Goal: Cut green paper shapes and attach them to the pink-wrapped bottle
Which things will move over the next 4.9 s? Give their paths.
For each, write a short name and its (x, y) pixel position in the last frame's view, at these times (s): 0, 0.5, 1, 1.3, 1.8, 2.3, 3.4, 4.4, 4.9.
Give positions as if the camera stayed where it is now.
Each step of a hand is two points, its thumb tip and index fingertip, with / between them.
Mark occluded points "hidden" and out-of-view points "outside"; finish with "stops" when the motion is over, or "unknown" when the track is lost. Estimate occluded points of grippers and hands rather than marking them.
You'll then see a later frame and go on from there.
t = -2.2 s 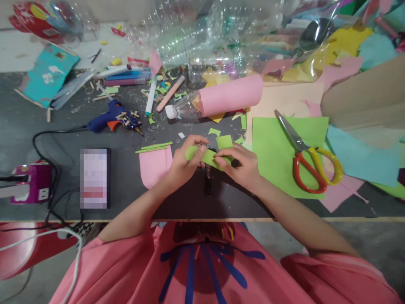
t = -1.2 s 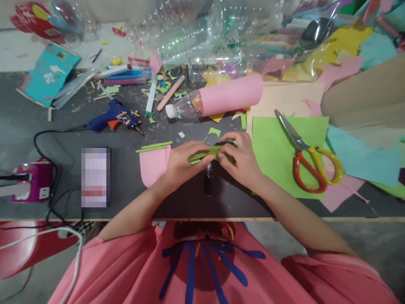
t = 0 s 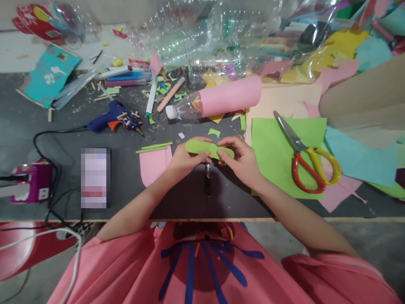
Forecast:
rounded green paper strip: (209, 149) (210, 151) (210, 153) (211, 153) (212, 153) (211, 152) (211, 151) (214, 146) (219, 143)
left hand: (214, 153)/(210, 145) (211, 154)/(210, 145) (210, 156)/(211, 146) (209, 155)/(215, 145) (210, 155)/(214, 147) (211, 155)/(213, 146) (210, 154)/(212, 144) (194, 136)/(197, 129) (124, 130)/(107, 115)
right hand: (216, 151)/(218, 148) (215, 153)/(214, 153) (215, 154)/(215, 154) (214, 155)/(216, 150) (212, 152)/(218, 154) (213, 152)/(217, 151) (216, 153)/(216, 150) (222, 145)/(219, 145) (224, 145)/(218, 143)

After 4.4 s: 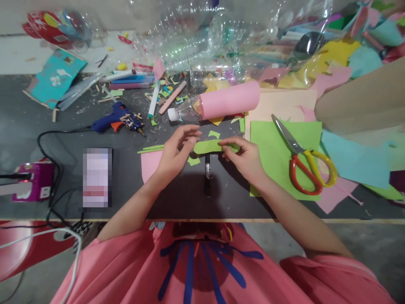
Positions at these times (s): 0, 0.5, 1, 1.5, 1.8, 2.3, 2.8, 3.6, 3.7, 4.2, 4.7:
rounded green paper strip: (214, 147) (219, 145) (221, 145) (221, 141) (222, 142) (225, 136) (223, 136) (222, 137) stops
blue hot glue gun: (118, 117) (118, 116) (96, 96) (161, 139) (189, 150) (197, 159) (197, 160) (196, 158) (195, 158) (186, 150) (193, 152)
left hand: (195, 137)/(198, 131) (126, 131)/(111, 117) (114, 119)/(88, 102) (174, 145)/(163, 134) (192, 155)/(188, 154) (191, 164)/(194, 165) (190, 165)/(192, 167) (189, 164)/(190, 165) (190, 165)/(192, 165) (195, 158)/(186, 160) (194, 158)/(188, 160)
right hand: (222, 147)/(219, 147) (224, 147)/(218, 145) (224, 147)/(218, 144) (226, 144)/(219, 141) (227, 143)/(220, 140) (231, 140)/(226, 135) (232, 140)/(225, 137) (231, 146)/(221, 148) (230, 147)/(221, 150) (233, 142)/(225, 143) (230, 145)/(220, 145)

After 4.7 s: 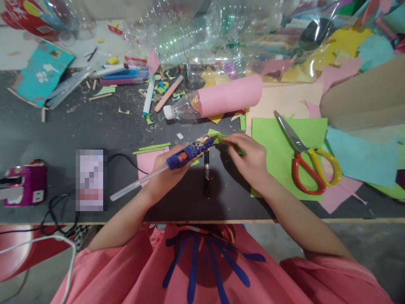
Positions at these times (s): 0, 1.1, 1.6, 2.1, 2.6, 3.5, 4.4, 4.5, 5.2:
rounded green paper strip: (221, 139) (222, 138) (224, 137) (229, 132) (227, 135) (207, 146) stops
blue hot glue gun: (191, 152) (193, 153) (197, 160) (127, 126) (105, 115) (102, 119) stops
left hand: (192, 158)/(187, 161) (192, 158)/(192, 158) (193, 164)/(194, 166) (138, 139)/(119, 130) (93, 109)/(86, 111) (193, 152)/(194, 152) (196, 155)/(201, 153) (196, 155)/(204, 150) (199, 156)/(205, 149)
right hand: (230, 145)/(219, 144) (231, 144)/(221, 146) (230, 140)/(226, 140) (234, 135)/(231, 133) (229, 139)/(227, 136) (220, 146)/(222, 138) (223, 151)/(213, 146) stops

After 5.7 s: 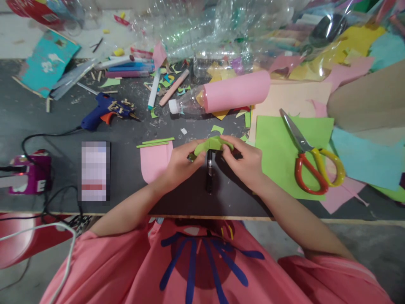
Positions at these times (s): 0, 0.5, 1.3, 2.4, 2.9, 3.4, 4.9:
rounded green paper strip: (213, 144) (213, 143) (214, 148) (213, 153) (214, 153) (213, 149) (215, 147)
left hand: (203, 151)/(209, 145) (204, 152)/(210, 144) (206, 152)/(208, 146) (210, 156)/(211, 155) (208, 154)/(207, 155) (212, 161)/(204, 159) (207, 150)/(198, 148)
right hand: (225, 145)/(216, 141) (224, 146)/(216, 138) (220, 152)/(218, 157) (220, 156)/(214, 161) (221, 151)/(223, 137) (224, 149)/(225, 156) (219, 145)/(214, 147)

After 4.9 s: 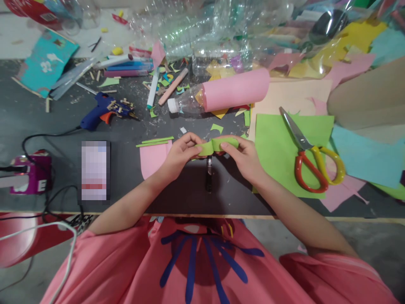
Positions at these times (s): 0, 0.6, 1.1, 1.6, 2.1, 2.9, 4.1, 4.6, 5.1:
rounded green paper strip: (214, 146) (213, 146) (213, 145) (214, 144) (215, 144) (214, 135) (215, 138) stops
left hand: (206, 149)/(197, 147) (213, 150)/(208, 146) (211, 151)/(211, 147) (212, 152)/(213, 146) (208, 151)/(212, 146) (204, 146)/(201, 145) (212, 154)/(209, 142) stops
right hand: (218, 143)/(214, 145) (210, 152)/(218, 151) (216, 147)/(218, 149) (217, 147)/(215, 151) (220, 144)/(218, 149) (227, 141)/(225, 145) (213, 149)/(217, 150) (215, 149)/(218, 150) (222, 145)/(221, 150)

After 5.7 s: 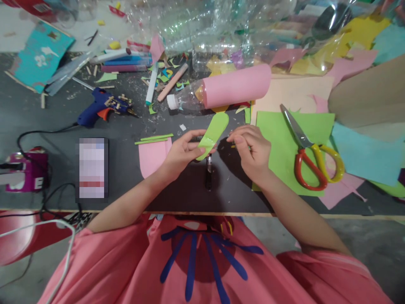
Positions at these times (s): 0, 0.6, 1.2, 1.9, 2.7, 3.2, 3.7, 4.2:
rounded green paper strip: (212, 136) (216, 137) (213, 143) (208, 148) (207, 149) (216, 155) (210, 156) (208, 158)
left hand: (210, 150)/(207, 134) (211, 153)/(209, 136) (209, 152)/(206, 144) (205, 147)/(204, 151) (203, 148)/(194, 156) (211, 154)/(216, 152) (208, 150)/(205, 146) (209, 149)/(207, 155)
right hand: (236, 136)/(230, 148) (213, 145)/(221, 153) (216, 145)/(221, 150) (215, 146)/(220, 153) (211, 151)/(214, 153) (212, 145)/(218, 150) (217, 143)/(217, 153) (208, 151)/(213, 154)

